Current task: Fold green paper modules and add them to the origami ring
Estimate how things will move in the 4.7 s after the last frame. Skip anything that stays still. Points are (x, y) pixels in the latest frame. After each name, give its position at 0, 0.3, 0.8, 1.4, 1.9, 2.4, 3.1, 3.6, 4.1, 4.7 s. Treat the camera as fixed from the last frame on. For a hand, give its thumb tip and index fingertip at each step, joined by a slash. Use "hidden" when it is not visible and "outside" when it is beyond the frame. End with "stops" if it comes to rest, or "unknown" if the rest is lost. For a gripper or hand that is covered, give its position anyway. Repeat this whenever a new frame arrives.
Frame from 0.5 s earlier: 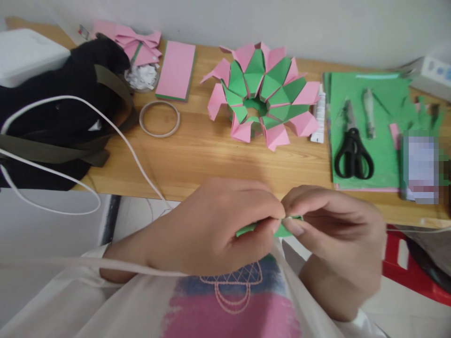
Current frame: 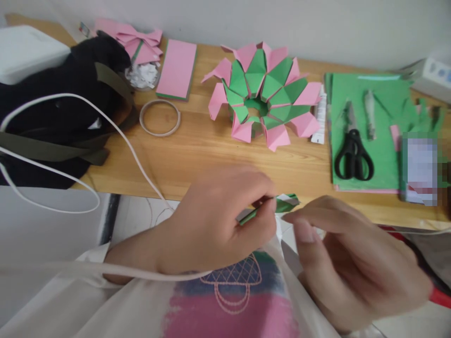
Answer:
folded green paper module: (279, 205) (289, 197) (291, 197) (292, 196) (291, 196) (291, 196) (270, 202) (208, 160) (148, 146) (132, 156)
small white tape backing strip: (291, 201) hidden hidden hidden hidden hidden (289, 202) (272, 162) (145, 50) (142, 68)
left hand: (270, 199)/(272, 212) (276, 205)/(269, 215) (273, 202)/(269, 216) (275, 202)/(272, 216) (275, 201)/(272, 215) (276, 201)/(273, 212) (269, 194)/(272, 213) (208, 143)/(213, 151) (143, 126)/(159, 139) (130, 137)/(141, 149)
right hand: (288, 221)/(290, 226) (283, 216)/(286, 221) (282, 213)/(286, 222) (284, 213)/(288, 222) (282, 212)/(286, 218) (283, 211)/(287, 218) (284, 211)/(288, 222) (275, 164)/(276, 185) (152, 47)/(161, 58) (132, 70)/(146, 73)

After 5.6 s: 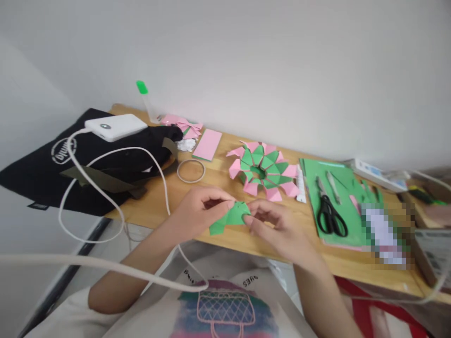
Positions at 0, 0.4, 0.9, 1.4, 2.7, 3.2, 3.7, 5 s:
folded green paper module: (230, 216) (276, 226) (274, 223) (270, 215) (294, 230) (292, 229) (289, 220) (279, 228)
left hand: (236, 203)/(238, 209) (279, 250)/(269, 212) (279, 231)/(273, 226) (271, 223)/(265, 205) (279, 231)/(280, 236) (274, 232)/(281, 232) (263, 217)/(269, 215) (283, 238)/(280, 235)
right hand: (245, 217)/(246, 221) (286, 234)/(280, 247) (279, 240)/(274, 253) (280, 237)/(279, 229) (288, 243)/(284, 245) (284, 238)/(282, 244) (284, 228)/(282, 233) (279, 244)/(277, 236)

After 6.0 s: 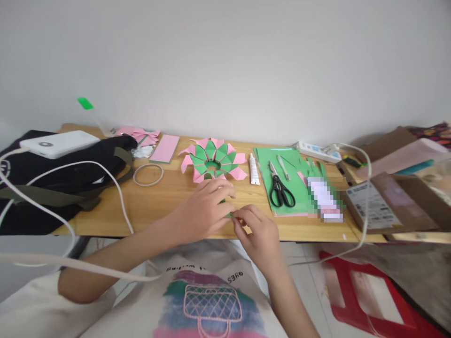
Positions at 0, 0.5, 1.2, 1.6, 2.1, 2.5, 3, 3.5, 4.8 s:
folded green paper module: (227, 208) (200, 194) (194, 185) (193, 193) (196, 197) (209, 198) (204, 214) (211, 219) (208, 208)
pink and green origami ring: (213, 161) (213, 161) (206, 155) (204, 156) (207, 158) (210, 157) (215, 173) (213, 172) (212, 166)
left hand: (230, 215)/(230, 215) (199, 190)/(198, 197) (194, 180)/(195, 185) (195, 192)/(195, 200) (197, 197)/(193, 204) (207, 196)/(203, 202) (203, 209)/(201, 218) (209, 214)/(206, 220) (209, 208)/(209, 214)
right hand: (236, 218)/(230, 220) (235, 174)/(233, 172) (220, 174)/(219, 180) (219, 178)/(216, 170) (209, 187)/(223, 181) (220, 169)/(224, 175) (228, 187)/(228, 192) (227, 187)/(228, 191) (224, 185)/(225, 191)

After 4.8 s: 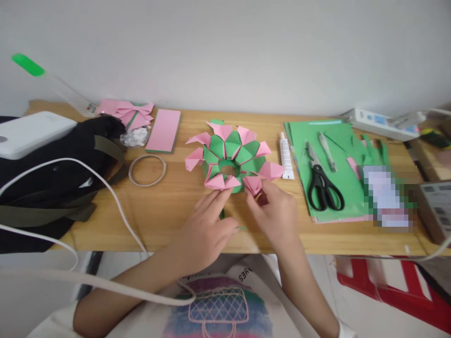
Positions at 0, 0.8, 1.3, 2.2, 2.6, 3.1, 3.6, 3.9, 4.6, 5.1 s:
folded green paper module: (230, 223) (235, 227) (236, 222) (238, 211) (228, 203) (227, 204) (225, 201) (221, 200) (212, 204) (206, 210)
pink and green origami ring: (232, 163) (233, 169) (233, 167) (232, 162) (230, 158) (230, 159) (231, 159) (231, 160) (234, 175) (225, 172)
left hand: (231, 225)/(231, 230) (232, 224)/(230, 233) (230, 219)/(232, 225) (233, 210)/(233, 216) (226, 201)/(228, 205) (224, 203)/(228, 205) (220, 198)/(223, 202) (217, 196)/(219, 199) (209, 201)/(210, 202) (203, 204)/(204, 207)
right hand: (249, 189)/(250, 195) (249, 194)/(251, 206) (246, 197)/(245, 198) (246, 185)/(248, 196) (241, 185)/(243, 201) (241, 186)/(241, 197) (240, 188)/(242, 200) (238, 191)/(239, 203) (232, 216)/(232, 213) (249, 203)/(227, 193)

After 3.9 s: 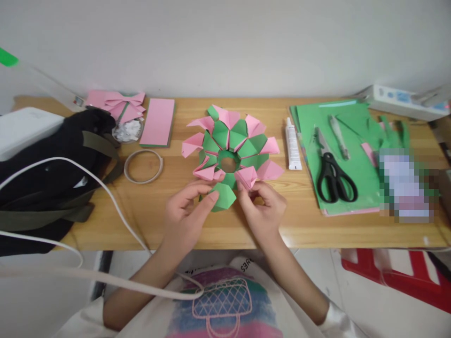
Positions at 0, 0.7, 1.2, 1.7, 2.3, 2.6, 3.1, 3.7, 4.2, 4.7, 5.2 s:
folded green paper module: (222, 196) (212, 201) (205, 209) (190, 206) (180, 205) (180, 209) (183, 207) (185, 212) (193, 218) (192, 220) (194, 225)
pink and green origami ring: (231, 152) (235, 168) (224, 166) (227, 167) (219, 170) (220, 172) (222, 173) (218, 174) (215, 174) (211, 172) (210, 171)
left hand: (217, 192)/(219, 196) (208, 198)/(210, 200) (202, 202)/(203, 206) (188, 202)/(191, 202) (179, 208)/(176, 207) (181, 210)/(178, 210) (181, 209)/(181, 211) (183, 216)/(185, 216) (188, 224)/(189, 229) (182, 232)/(186, 231) (186, 237)/(187, 234)
right hand: (240, 186)/(242, 199) (235, 213)/(234, 210) (253, 200)/(228, 190) (231, 206)/(209, 197) (219, 211)/(200, 195) (217, 214)/(202, 196) (221, 218)/(202, 199) (209, 206)/(206, 205) (208, 210)/(205, 207) (208, 210)/(202, 204) (211, 213)/(199, 203)

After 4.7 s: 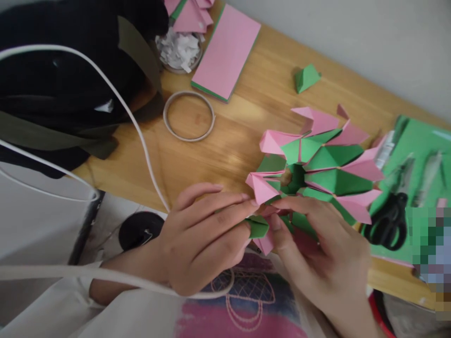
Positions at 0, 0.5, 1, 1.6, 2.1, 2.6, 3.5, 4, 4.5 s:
folded green paper module: (256, 226) (260, 234) (261, 232) (262, 232) (262, 229) (261, 228) (263, 231) (260, 236) (239, 243)
pink and green origami ring: (307, 178) (305, 177) (306, 174) (306, 174) (309, 174) (309, 174) (309, 173) (304, 176) (298, 181)
left hand: (242, 236)/(245, 235) (250, 247)/(246, 239) (247, 244)/(248, 238) (250, 244)/(249, 237) (248, 230)/(250, 232) (247, 232)/(252, 231) (250, 233)/(252, 232) (247, 238)/(250, 242) (233, 241)/(243, 248)
right hand: (276, 220)/(273, 212) (276, 223)/(272, 209) (275, 225)/(271, 211) (275, 224)/(273, 211) (276, 224)/(272, 213) (276, 226)/(272, 214) (276, 222)/(275, 219) (275, 217)/(272, 209) (281, 234)/(267, 225)

